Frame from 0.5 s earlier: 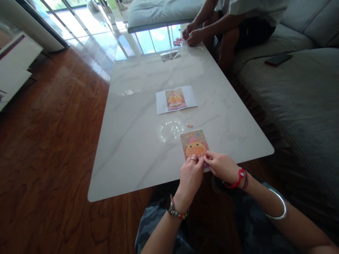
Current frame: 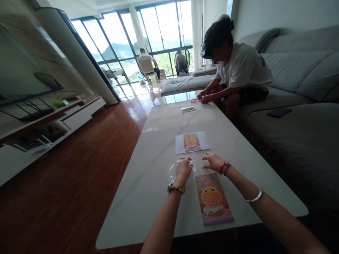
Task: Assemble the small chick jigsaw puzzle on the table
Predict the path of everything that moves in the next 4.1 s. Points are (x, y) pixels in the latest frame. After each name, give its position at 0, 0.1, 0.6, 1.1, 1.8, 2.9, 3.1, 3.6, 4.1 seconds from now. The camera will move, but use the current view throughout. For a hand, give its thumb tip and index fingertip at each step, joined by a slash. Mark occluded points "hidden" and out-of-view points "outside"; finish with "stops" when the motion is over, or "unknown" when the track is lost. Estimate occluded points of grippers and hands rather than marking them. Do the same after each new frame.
small orange jigsaw piece: (204, 167) (204, 167) (203, 168) (202, 169) (209, 184) (214, 200) (215, 201) (214, 204) hidden
left hand: (192, 165)/(192, 162) (193, 165)/(193, 162) (205, 197)/(206, 194) (203, 172)/(202, 170) (208, 185)/(207, 184) (215, 201)/(213, 197) (215, 205)/(215, 202) (211, 208)/(215, 204) (213, 214)/(217, 208)
right hand: (205, 166)/(203, 163) (203, 167)/(204, 166) (207, 172)/(207, 165) (205, 169)/(204, 170) (211, 185)/(211, 183) (215, 206)/(215, 199) (217, 203)/(218, 202) (217, 206)/(218, 208) (217, 207)/(217, 209)

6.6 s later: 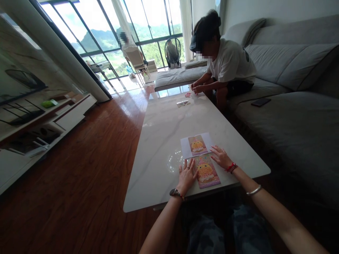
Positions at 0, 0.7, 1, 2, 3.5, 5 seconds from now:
left hand: (198, 172)/(195, 160) (197, 169)/(194, 159) (198, 168)/(199, 158) (203, 179)/(202, 168) (199, 181)/(198, 170) (200, 181)/(197, 169)
right hand: (212, 157)/(210, 151) (210, 170)/(207, 161) (203, 167)/(199, 159) (207, 174)/(203, 165) (214, 172)/(213, 168) (217, 169)/(219, 159)

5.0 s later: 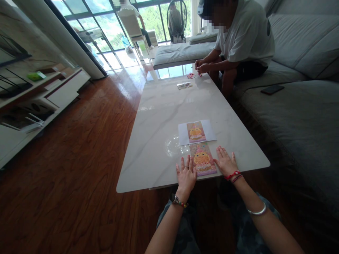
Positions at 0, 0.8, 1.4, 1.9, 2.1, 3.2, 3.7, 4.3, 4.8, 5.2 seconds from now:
chick jigsaw puzzle board: (202, 159) (202, 159) (202, 159) (202, 160) (203, 161) (251, 152) stops
white chick picture sheet: (197, 132) (197, 132) (197, 132) (197, 132) (197, 132) (197, 132) (199, 128) (224, 120) (231, 120) (233, 119)
left hand: (195, 169)/(193, 157) (195, 169)/(192, 157) (194, 168)/(192, 157) (188, 152)/(187, 144) (187, 152)/(187, 144) (189, 165)/(185, 158) (198, 147)/(194, 141) (221, 139)/(218, 132) (224, 137)/(223, 130) (200, 164)/(194, 154)
right hand: (214, 158)/(216, 149) (215, 161)/(215, 153) (209, 167)/(206, 156) (208, 168)/(204, 158) (210, 168)/(207, 158) (271, 159)/(263, 157) (271, 191)/(264, 195) (256, 185)/(247, 191) (259, 180)/(245, 187) (251, 175)/(240, 183)

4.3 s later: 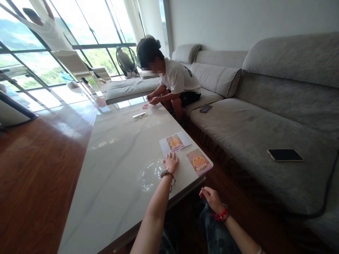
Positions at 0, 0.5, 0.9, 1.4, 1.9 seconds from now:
left hand: (177, 158)/(175, 153) (179, 156)/(177, 150) (161, 190)/(155, 183) (166, 195)/(157, 189) (173, 191)/(166, 182)
right hand: (203, 188)/(201, 197) (203, 184)/(199, 194) (198, 182)/(195, 192) (196, 183)/(194, 192) (201, 176)/(200, 172)

